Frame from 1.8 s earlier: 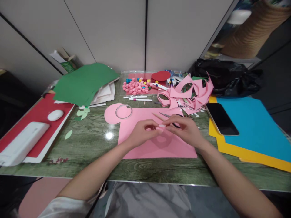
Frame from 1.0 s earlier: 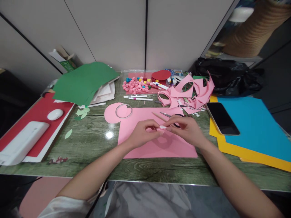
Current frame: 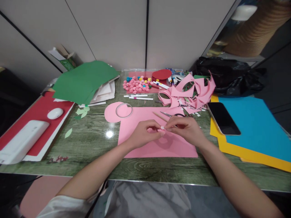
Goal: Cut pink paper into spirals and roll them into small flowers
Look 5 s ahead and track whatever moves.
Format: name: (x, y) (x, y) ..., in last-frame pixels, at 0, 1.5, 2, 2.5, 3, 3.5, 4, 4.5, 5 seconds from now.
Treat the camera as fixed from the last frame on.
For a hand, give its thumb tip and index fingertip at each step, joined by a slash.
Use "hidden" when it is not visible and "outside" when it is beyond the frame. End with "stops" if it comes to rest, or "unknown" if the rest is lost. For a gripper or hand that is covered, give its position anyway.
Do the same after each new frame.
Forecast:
small rolled pink paper flower: (163, 129) (163, 131) (162, 128) (160, 129) (160, 130) (161, 134) (162, 135) (158, 127) (162, 130)
left hand: (164, 134)/(163, 133) (163, 135)/(165, 134) (163, 132)/(161, 133) (163, 132)/(161, 133) (163, 133)/(161, 135) (164, 136)/(161, 137) (163, 139)/(161, 139) (160, 128)/(157, 128) (164, 135)/(162, 131)
right hand: (168, 129)/(165, 129) (166, 130)/(164, 129) (168, 126)/(164, 125) (167, 128)/(164, 128) (166, 128)/(165, 129) (167, 126)/(166, 127) (200, 103)/(200, 97) (166, 131)/(165, 131) (166, 133)/(165, 139)

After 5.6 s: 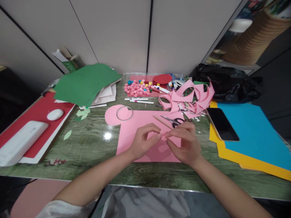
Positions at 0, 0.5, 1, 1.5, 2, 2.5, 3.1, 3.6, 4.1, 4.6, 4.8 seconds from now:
right hand: (168, 135)/(168, 133) (170, 137)/(169, 136) (167, 137)/(167, 136) (167, 135)/(167, 137) (166, 135)/(165, 134) (166, 135)/(166, 132) (167, 136)/(169, 128) (165, 137)/(169, 127) (163, 136)/(165, 122) (163, 138)/(162, 121) (163, 140)/(162, 122)

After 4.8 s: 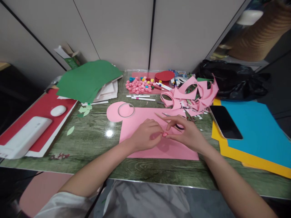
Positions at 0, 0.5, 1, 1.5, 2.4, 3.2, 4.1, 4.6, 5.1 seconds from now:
small rolled pink paper flower: (165, 134) (165, 135) (165, 129) (163, 127) (154, 119) (153, 116) (154, 116) (155, 116) (157, 118)
thin wooden stick: (163, 119) (163, 119) (163, 119) (163, 119) (165, 120) (175, 111) (170, 118) (165, 114) (169, 115)
left hand: (162, 135)/(165, 136) (164, 136)/(167, 138) (165, 128)/(163, 136) (162, 128)/(159, 134) (156, 119)/(153, 116) (154, 116)/(153, 114) (156, 117)/(154, 116) (156, 117)/(154, 116) (158, 119)/(156, 117)
right hand: (164, 136)/(163, 119) (166, 138)/(163, 120) (165, 131)/(162, 122) (163, 128)/(162, 130) (167, 121)/(168, 122) (171, 124)/(167, 119) (164, 130)/(161, 132) (163, 130)/(159, 128) (160, 126)/(170, 133)

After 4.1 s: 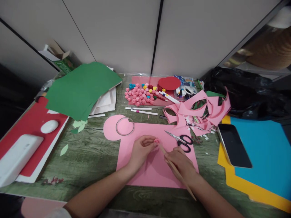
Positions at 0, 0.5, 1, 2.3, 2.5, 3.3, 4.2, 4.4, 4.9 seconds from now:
small rolled pink paper flower: (156, 141) (157, 141) (159, 144) (160, 145) (162, 148) (159, 144) stops
thin wooden stick: (177, 172) (173, 172) (178, 177) (177, 178) (186, 186) (178, 155) (180, 151) (180, 151) (183, 159)
left hand: (158, 143)/(156, 139) (158, 144)/(156, 140) (161, 147)/(158, 142) (162, 148)/(159, 143) (165, 151)/(161, 146) (160, 148)/(158, 141) stops
right hand: (166, 160)/(163, 161) (166, 161)/(162, 159) (163, 156)/(174, 168) (166, 163)/(164, 162) (167, 160)/(177, 172) (159, 147)/(165, 146) (161, 145)/(167, 146) (166, 142)/(165, 143) (171, 148)/(166, 140)

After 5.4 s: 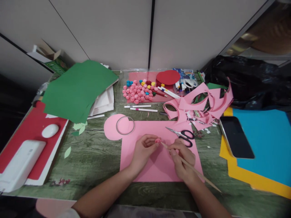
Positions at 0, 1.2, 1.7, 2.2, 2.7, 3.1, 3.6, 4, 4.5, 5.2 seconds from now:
thin wooden stick: (191, 167) (177, 153) (175, 149) (178, 150) (175, 150) (180, 152) (180, 150) (179, 150) stops
right hand: (173, 151)/(169, 152) (165, 145)/(164, 140) (161, 143)/(161, 141) (163, 141)/(161, 139) (159, 143)/(160, 139) (160, 145)/(161, 141) (161, 142)/(161, 139) stops

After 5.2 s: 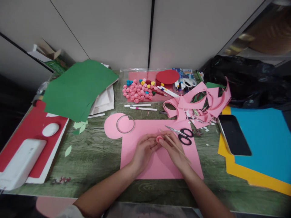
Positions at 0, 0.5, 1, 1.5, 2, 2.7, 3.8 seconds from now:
left hand: (155, 142)/(157, 137) (157, 144)/(158, 138) (156, 143)/(158, 137) (159, 145)/(160, 137) (161, 143)/(160, 137) (160, 145)/(160, 136) (161, 151)/(160, 137)

